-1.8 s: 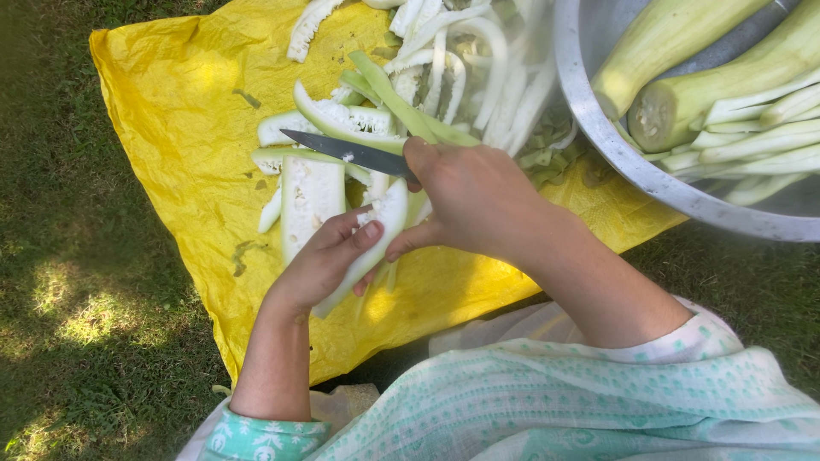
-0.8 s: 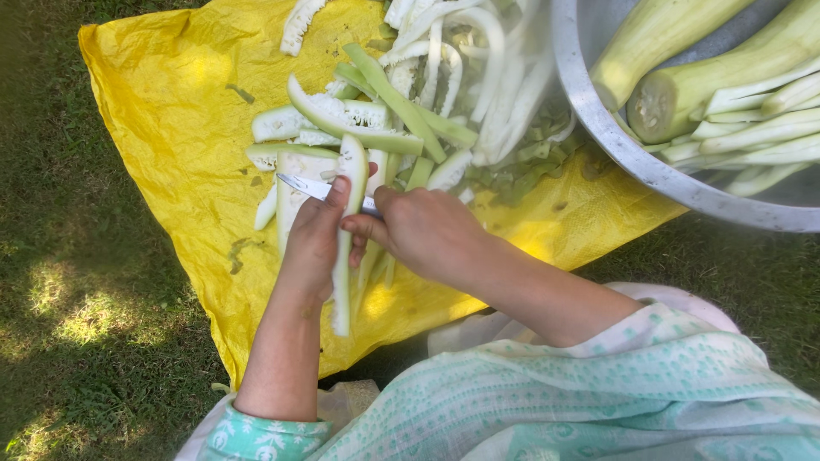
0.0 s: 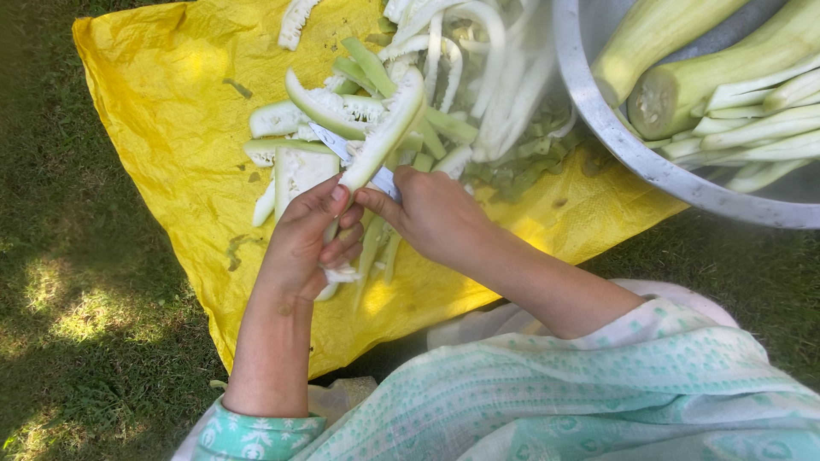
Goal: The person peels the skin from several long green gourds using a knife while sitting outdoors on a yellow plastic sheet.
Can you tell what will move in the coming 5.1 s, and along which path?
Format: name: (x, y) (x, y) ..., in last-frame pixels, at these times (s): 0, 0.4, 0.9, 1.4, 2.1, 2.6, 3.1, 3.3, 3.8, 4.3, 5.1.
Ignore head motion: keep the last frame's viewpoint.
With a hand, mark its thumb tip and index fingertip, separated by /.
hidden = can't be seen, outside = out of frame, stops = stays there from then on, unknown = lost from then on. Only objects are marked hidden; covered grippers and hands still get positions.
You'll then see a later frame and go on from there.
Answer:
red-handled knife: (382, 181) (371, 197) (349, 236) (354, 249) (385, 169) (377, 165) (397, 170) (406, 160) (292, 124) (310, 118) (301, 192)
narrow gourd slice: (372, 154) (377, 160) (337, 215) (317, 206) (346, 171) (368, 215) (368, 215) (368, 215) hidden hidden hidden
wide gourd slab: (302, 187) (302, 187) (302, 187) (302, 187) (302, 187) (306, 224) (270, 244) (254, 260) (253, 318) (269, 240) (287, 198)
left hand: (340, 187)/(358, 197) (348, 180)/(362, 198) (329, 170)/(363, 162) (277, 179)/(301, 182) (311, 174)/(324, 143) (320, 218)/(284, 203) (287, 218)/(303, 197) (260, 223)/(309, 200) (264, 267)/(305, 218) (282, 207)/(314, 172) (302, 188)/(320, 166)
right hand: (360, 200)/(407, 208) (357, 208)/(393, 225) (332, 270)/(379, 255) (361, 243)/(375, 250) (369, 195)/(399, 181) (368, 194)/(385, 175) (383, 207)/(410, 186) (384, 196)/(410, 177) (309, 231)/(339, 140) (298, 167)/(359, 126) (290, 221)/(348, 197)

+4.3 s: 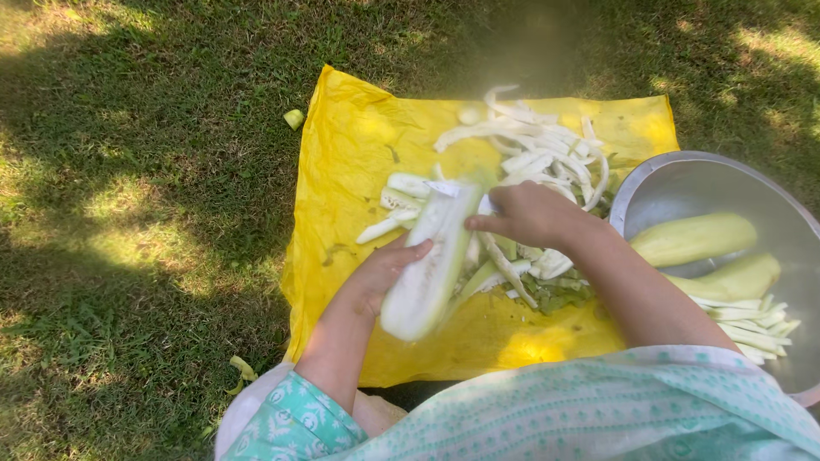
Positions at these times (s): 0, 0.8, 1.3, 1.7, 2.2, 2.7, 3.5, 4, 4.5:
red-handled knife: (484, 204) (444, 241) (441, 259) (437, 258) (443, 288) (532, 179) (509, 203) (484, 215) (452, 238)
wide gourd slab: (432, 259) (412, 238) (412, 228) (427, 212) (424, 204) (453, 223) (456, 231) (446, 223) (434, 213)
left hand: (428, 243)/(443, 233) (407, 238)/(423, 230) (400, 221)/(415, 221) (421, 229)/(424, 213) (423, 218)/(417, 203) (421, 225)/(446, 237) (425, 229)/(445, 236) (420, 227)/(437, 232) (415, 223)/(434, 225)
right hand: (467, 226)/(502, 222) (436, 254)/(465, 260) (423, 291)/(461, 283) (425, 267)/(441, 291) (452, 252)/(441, 284) (500, 214)/(531, 200) (483, 222)/(523, 239) (455, 248)/(501, 247) (420, 279)/(468, 265)

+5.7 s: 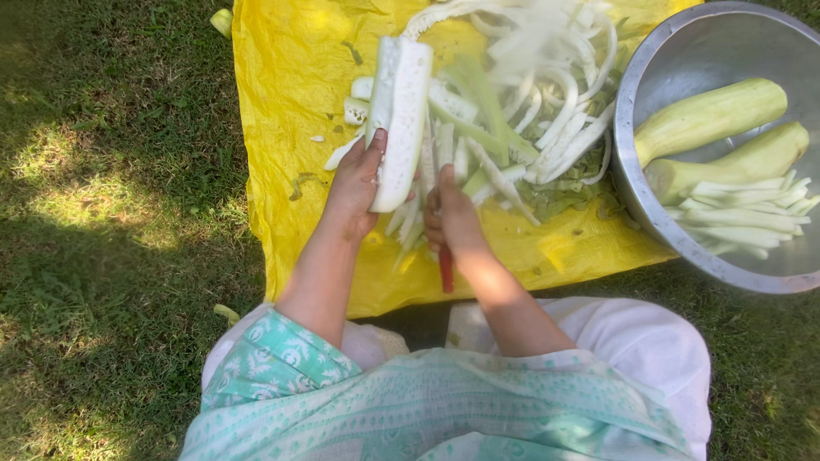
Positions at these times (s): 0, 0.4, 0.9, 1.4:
red-handled knife: (442, 211) (522, 79) (499, 108) (440, 149)
wide gourd slab: (398, 123) (432, 150) (429, 157) (412, 140)
left hand: (378, 137)/(395, 135) (408, 167)/(424, 141) (406, 174)/(423, 152) (393, 156)/(408, 154)
right hand: (449, 167)/(433, 207) (482, 119)/(526, 104) (463, 128)/(520, 144) (409, 164)/(463, 178)

